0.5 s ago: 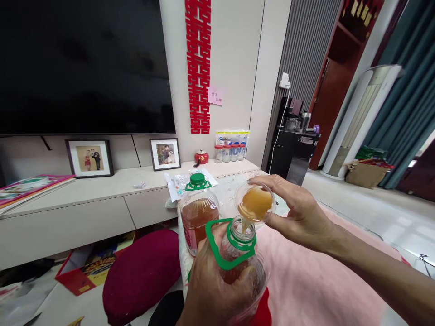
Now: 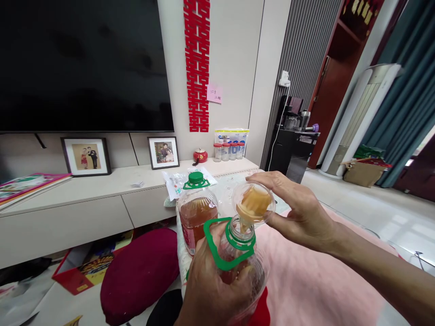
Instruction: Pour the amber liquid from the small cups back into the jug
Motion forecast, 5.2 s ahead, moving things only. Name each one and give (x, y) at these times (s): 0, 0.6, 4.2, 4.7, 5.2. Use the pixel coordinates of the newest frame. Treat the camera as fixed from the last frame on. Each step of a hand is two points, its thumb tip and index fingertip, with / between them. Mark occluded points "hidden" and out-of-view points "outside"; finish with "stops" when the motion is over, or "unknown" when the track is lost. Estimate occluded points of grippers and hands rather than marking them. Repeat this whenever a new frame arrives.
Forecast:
small clear plastic cup: hidden hidden (306, 202) (308, 203) (291, 198)
right hand: (266, 205)/(248, 184) (265, 207)/(245, 187) (307, 199)/(312, 198) (307, 196)/(309, 195) (287, 204)/(286, 187)

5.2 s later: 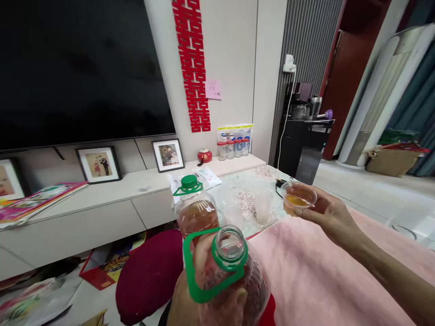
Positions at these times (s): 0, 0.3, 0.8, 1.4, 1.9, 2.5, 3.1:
clear plastic jug with green handle: (235, 283) (229, 301) stops
small clear plastic cup: (298, 199) (262, 207) (245, 211) (239, 214) (233, 219) (231, 221) (226, 226)
left hand: (235, 273)/(220, 234) (235, 288)/(241, 264) (231, 284)/(235, 255) (234, 284)/(235, 244) (234, 286)/(241, 256) (233, 282)/(234, 276) (233, 284)/(230, 280)
right hand: (292, 207)/(291, 186) (257, 225)/(253, 188) (246, 222)/(236, 189) (257, 216)/(229, 190) (252, 218)/(218, 199) (250, 215)/(214, 206) (240, 224)/(206, 219)

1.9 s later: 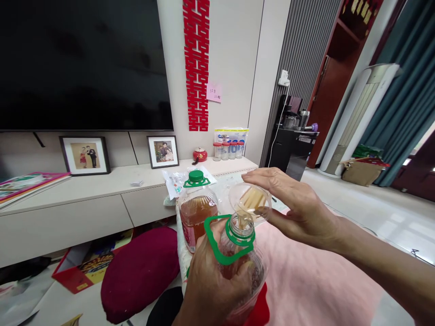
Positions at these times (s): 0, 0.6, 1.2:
left hand: (243, 259)/(249, 236) (242, 257)/(243, 251) (243, 258)/(242, 253)
right hand: (263, 203)/(242, 184) (261, 201)/(238, 190) (256, 205)/(231, 200)

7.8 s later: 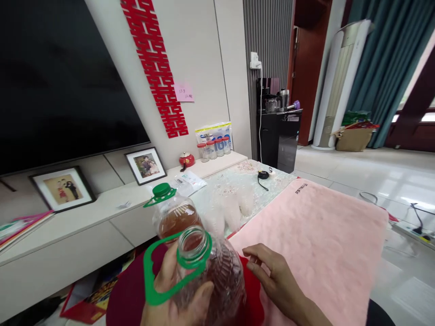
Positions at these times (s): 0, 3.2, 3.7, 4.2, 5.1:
clear plastic jug with green handle: (211, 279) (157, 303) (188, 299) (188, 306) (221, 262)
green jug cap: hidden outside (180, 239) (178, 246) (218, 185)
right hand: (251, 260)/(242, 255) outside (179, 247)/(162, 229) (183, 253)/(164, 236) (211, 196)/(196, 173)

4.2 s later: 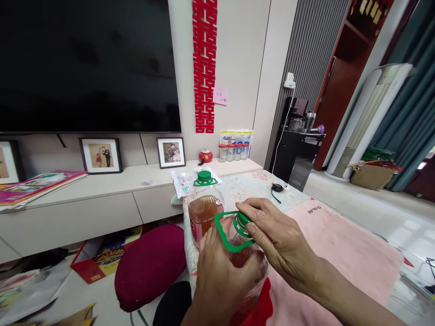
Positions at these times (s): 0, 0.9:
clear plastic jug with green handle: (241, 267) (272, 241)
green jug cap: (245, 218) (287, 180)
left hand: (256, 246)/(249, 226) (301, 214)/(284, 195)
right hand: (249, 224)/(233, 208) (281, 187)/(268, 168)

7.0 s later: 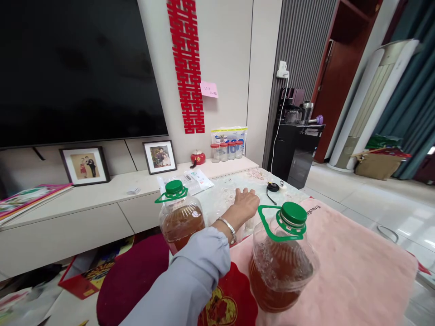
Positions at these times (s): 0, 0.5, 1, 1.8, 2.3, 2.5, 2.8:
green jug cap: (294, 213) (294, 213) (294, 213) (294, 213) (300, 213) (238, 302) (223, 263)
small clear plastic cup: (250, 217) (250, 214) (219, 225) (219, 305) (222, 306) (223, 307) (226, 310)
left hand: (259, 211)/(255, 204) (258, 203)/(254, 198) (234, 200)/(233, 204) (205, 325)/(225, 312) outside/(229, 313) outside/(233, 312) outside

